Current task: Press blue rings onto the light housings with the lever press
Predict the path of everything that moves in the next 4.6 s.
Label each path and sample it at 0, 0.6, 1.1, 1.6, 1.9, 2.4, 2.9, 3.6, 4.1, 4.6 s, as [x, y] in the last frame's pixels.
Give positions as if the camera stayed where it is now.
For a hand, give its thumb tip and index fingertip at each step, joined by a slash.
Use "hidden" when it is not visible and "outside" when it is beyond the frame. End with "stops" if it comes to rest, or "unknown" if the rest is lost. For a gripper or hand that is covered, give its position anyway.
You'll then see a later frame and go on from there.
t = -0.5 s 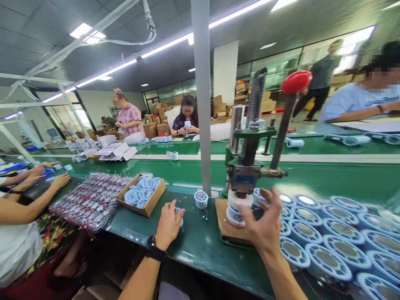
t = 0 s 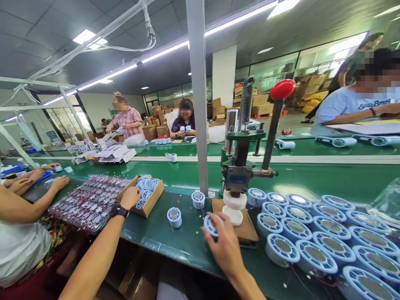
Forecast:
press lever with red knob: [274, 129] [274, 129] [274, 129] [274, 129] [274, 129] [274, 129] [274, 129] [272, 126] [272, 124] [310, 214]
light blue light housing: [213, 226] [198, 210] stops
light blue light housing: [174, 217] [182, 229] [189, 240] [212, 244] [212, 244] [213, 244] [211, 243] [236, 208] [235, 209] [231, 208]
blue slotted ring: hidden [163, 226] [162, 222] [183, 228] [184, 226] [212, 243] [211, 242] hidden hidden hidden
left hand: [140, 193]/[140, 196] [157, 235]/[161, 233] [162, 228]/[159, 213] [186, 246]/[183, 216] [187, 233]/[183, 215] [213, 254]/[210, 225] [216, 250]/[209, 228] [248, 213]/[238, 202] [246, 213]/[234, 198] unknown
right hand: [205, 223]/[209, 210] [170, 218]/[164, 214] [195, 253]/[184, 234] [211, 254]/[210, 238] [210, 255]/[212, 232] [218, 259]/[216, 224] [222, 268]/[209, 232] [286, 67]/[263, 88] [285, 63]/[267, 81] [351, 272]/[318, 261]

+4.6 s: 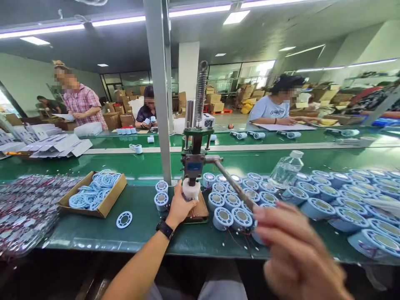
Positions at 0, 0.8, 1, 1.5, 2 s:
press lever with red knob: [241, 193] [220, 124] stops
right hand: [261, 233]/[244, 231] [226, 126]/[242, 100] [184, 205]/[207, 186] [182, 198]/[206, 188] [183, 209]/[200, 194]

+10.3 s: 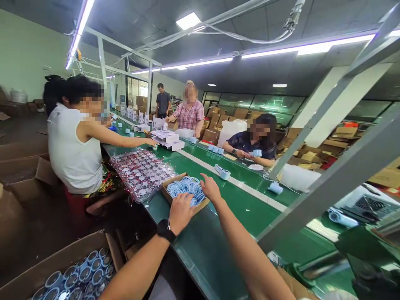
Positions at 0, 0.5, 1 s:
cardboard tray of blue rings: [186, 193] [185, 195] [186, 203]
left hand: [196, 211]/[196, 203] [197, 215]/[192, 206] outside
right hand: [199, 182]/[199, 177] [184, 188]/[185, 188] [183, 185]/[186, 177]

